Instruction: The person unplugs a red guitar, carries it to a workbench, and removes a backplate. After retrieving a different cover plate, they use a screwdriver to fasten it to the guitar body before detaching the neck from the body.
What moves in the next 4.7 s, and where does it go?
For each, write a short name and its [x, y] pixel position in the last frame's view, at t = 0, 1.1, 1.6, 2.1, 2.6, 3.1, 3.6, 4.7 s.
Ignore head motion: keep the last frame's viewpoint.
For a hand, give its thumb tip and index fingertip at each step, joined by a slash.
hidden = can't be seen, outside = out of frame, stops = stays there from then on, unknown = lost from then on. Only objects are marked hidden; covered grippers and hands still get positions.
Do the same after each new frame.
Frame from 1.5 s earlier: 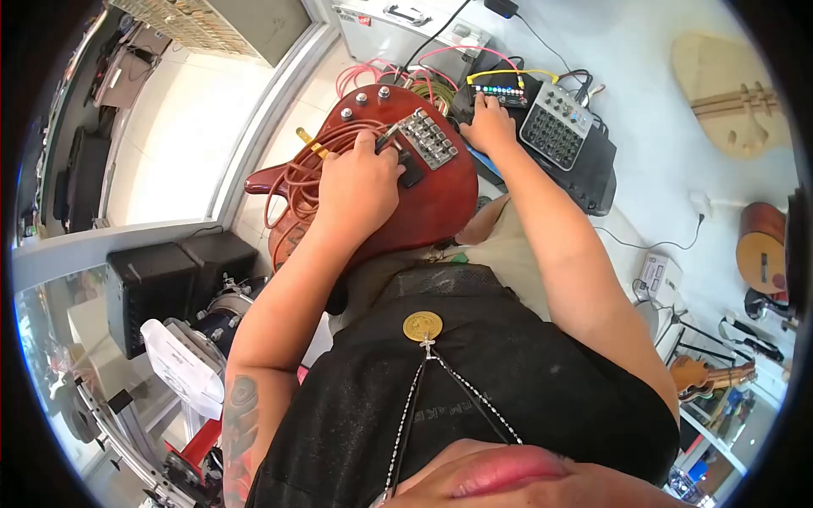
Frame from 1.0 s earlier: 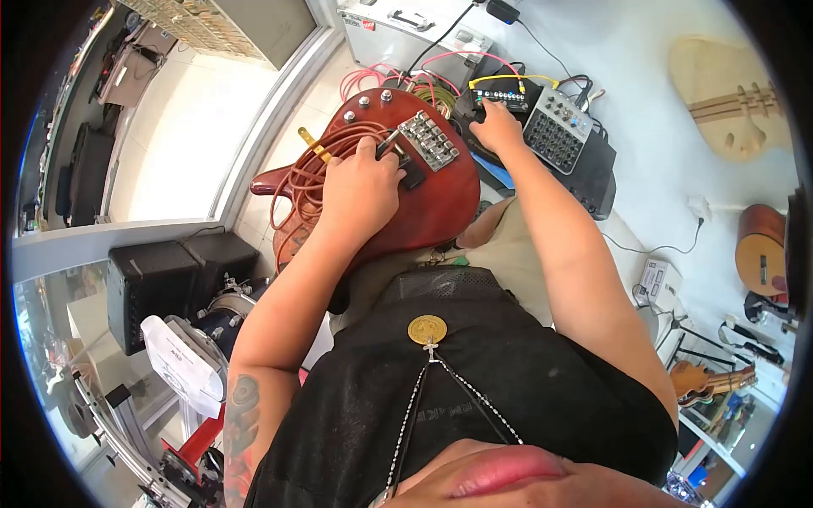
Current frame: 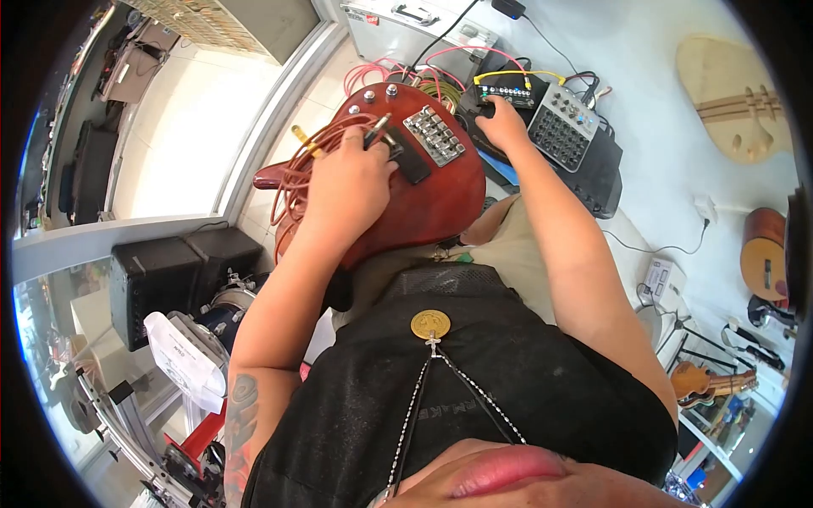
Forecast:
red electric bass guitar: [394, 178] [377, 192] [377, 185] [377, 187] [376, 184] [392, 162] [392, 162] [343, 180]
coiled reddish-brown instrument cable: [311, 165] [297, 194] [294, 194] [296, 195] [293, 188] [221, 170] [348, 125] outside
pink instrument cable: [375, 75] [351, 79] [343, 81] [343, 81] [346, 79] [393, 65] stops
left hand: [390, 168]/[378, 157] [354, 213]/[341, 206] [352, 209]/[339, 199] [355, 209]/[343, 200] [348, 201]/[336, 194] [239, 239]/[232, 208] [341, 295]/[350, 225] [307, 189]/[277, 175]
right hand: [478, 118]/[490, 96] [365, 95]/[375, 87] [364, 98]/[373, 87] [355, 95]/[371, 85] [355, 84]/[377, 84] [314, 286]/[278, 205] [320, 214]/[311, 194] [400, 4]/[415, 9]

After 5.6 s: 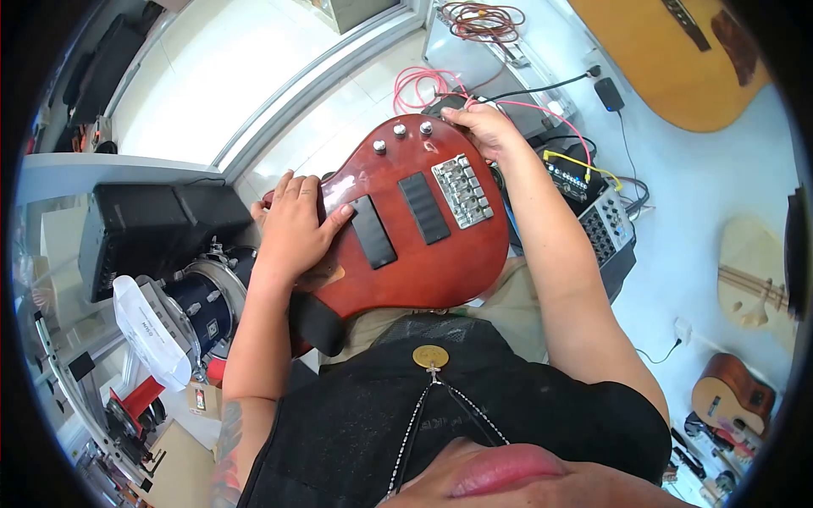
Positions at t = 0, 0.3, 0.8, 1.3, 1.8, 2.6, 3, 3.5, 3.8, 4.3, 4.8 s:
red electric bass guitar: [394, 226] [401, 239] [394, 231] [405, 234] [401, 232] [395, 228] [411, 218] [403, 218] [351, 190] hidden hidden
right hand: [445, 106]/[442, 115] [518, 82]/[511, 92] [500, 202]/[482, 196] [513, 231]/[519, 222] [589, 253]/[594, 257] [568, 240]/[567, 238] [486, 190]/[470, 190] [487, 189]/[481, 212] [462, 108]/[474, 130] unknown

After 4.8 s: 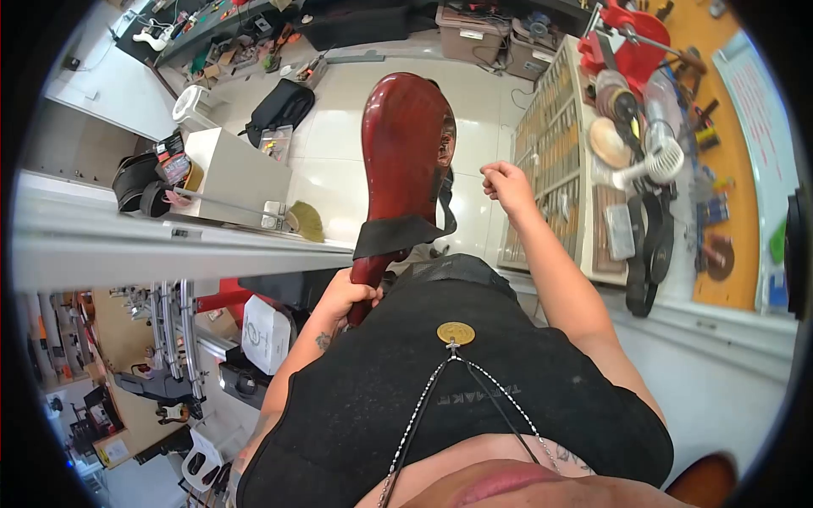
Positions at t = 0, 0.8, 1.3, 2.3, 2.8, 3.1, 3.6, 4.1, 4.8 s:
red electric bass guitar: [400, 171] outside outside outside outside outside outside stops
left hand: [372, 294]/[379, 281] [369, 50]/[372, 57] [339, 1]/[344, 7] outside outside outside outside outside outside
right hand: [488, 171]/[483, 173] [470, 28]/[472, 35] outside outside outside outside outside outside outside

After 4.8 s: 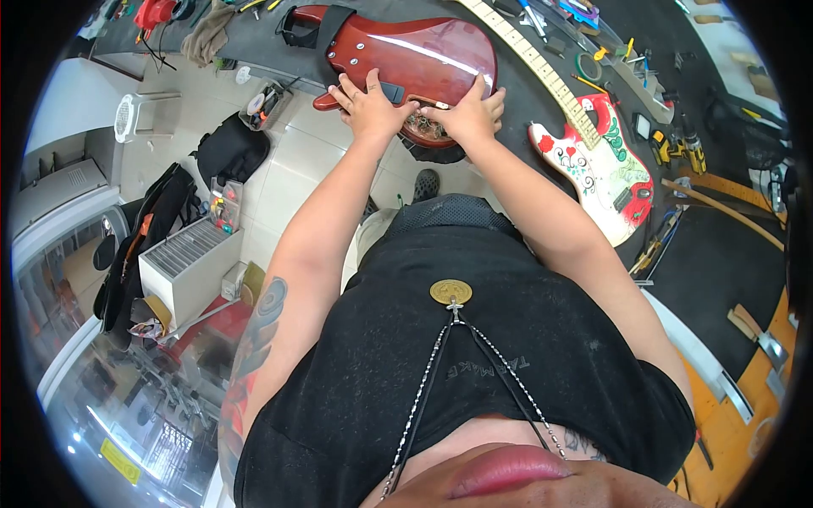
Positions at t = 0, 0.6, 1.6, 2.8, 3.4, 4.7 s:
red electric bass guitar: [406, 66] [406, 66] [400, 63] [379, 49] stops
left hand: [414, 106]/[372, 70] [424, 114]/[372, 70] [431, 108]/[369, 69] [188, 266]/[192, 263] [168, 249]/[171, 247] [94, 74]/[97, 73]

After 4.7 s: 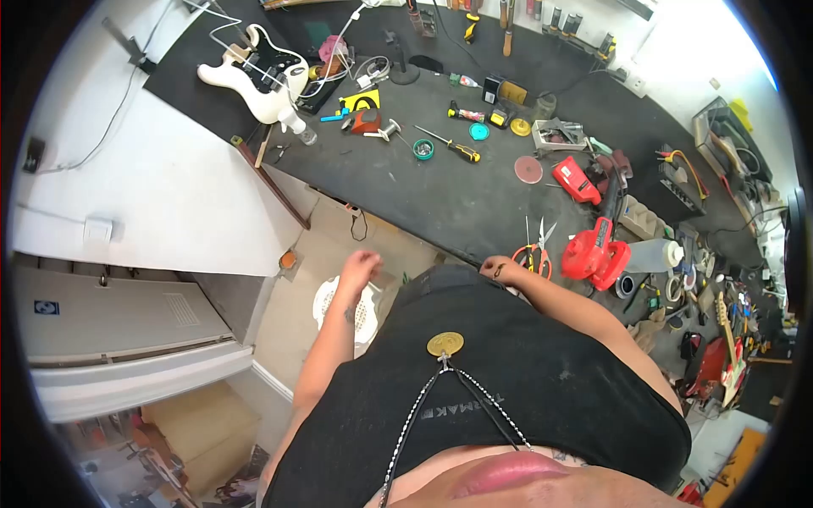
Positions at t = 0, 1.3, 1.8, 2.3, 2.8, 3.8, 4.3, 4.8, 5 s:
black cover plate with copper underside: [427, 63] [429, 72] [474, 153] [476, 202] [448, 189] [473, 231] stops
left hand: [376, 257]/[377, 255] [436, 63]/[431, 61] [449, 163]/[448, 157] [457, 221]/[469, 203] [441, 185]/[443, 176] [445, 89]/[446, 87] [450, 90]/[451, 87] [448, 88]/[449, 90] [437, 84]/[437, 86]
right hand: [479, 275]/[483, 271] [461, 250]/[486, 256] [458, 251]/[481, 261] [462, 255]/[486, 256] [465, 261]/[483, 257] [488, 233]/[498, 238] [496, 233]/[501, 238] [513, 241]/[509, 246] [512, 238]/[509, 244]

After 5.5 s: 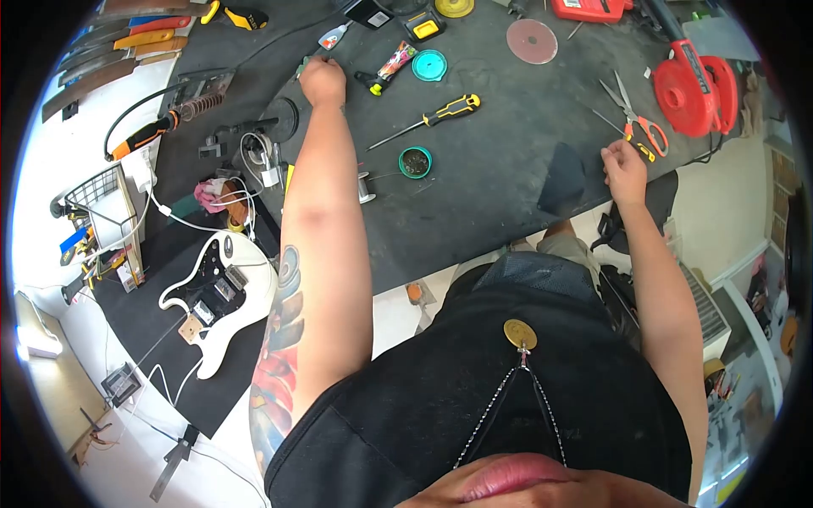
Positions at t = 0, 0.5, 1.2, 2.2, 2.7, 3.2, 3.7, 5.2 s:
small yellow and black screwdriver: [636, 145] [636, 145] [636, 145] [636, 145] [636, 145] [633, 126] hidden hidden
left hand: [331, 62]/[328, 62] [319, 63]/[326, 68] [285, 88]/[292, 87] [283, 83]/[286, 85] [274, 81]/[279, 82] [362, 64]/[366, 79] [494, 213]/[486, 228] [420, 252]/[418, 265]
right hand: [603, 149]/[607, 156] [603, 151]/[608, 157] [603, 151]/[608, 156] [606, 148]/[608, 153] [614, 152]/[618, 156] [640, 148]/[646, 134] unknown

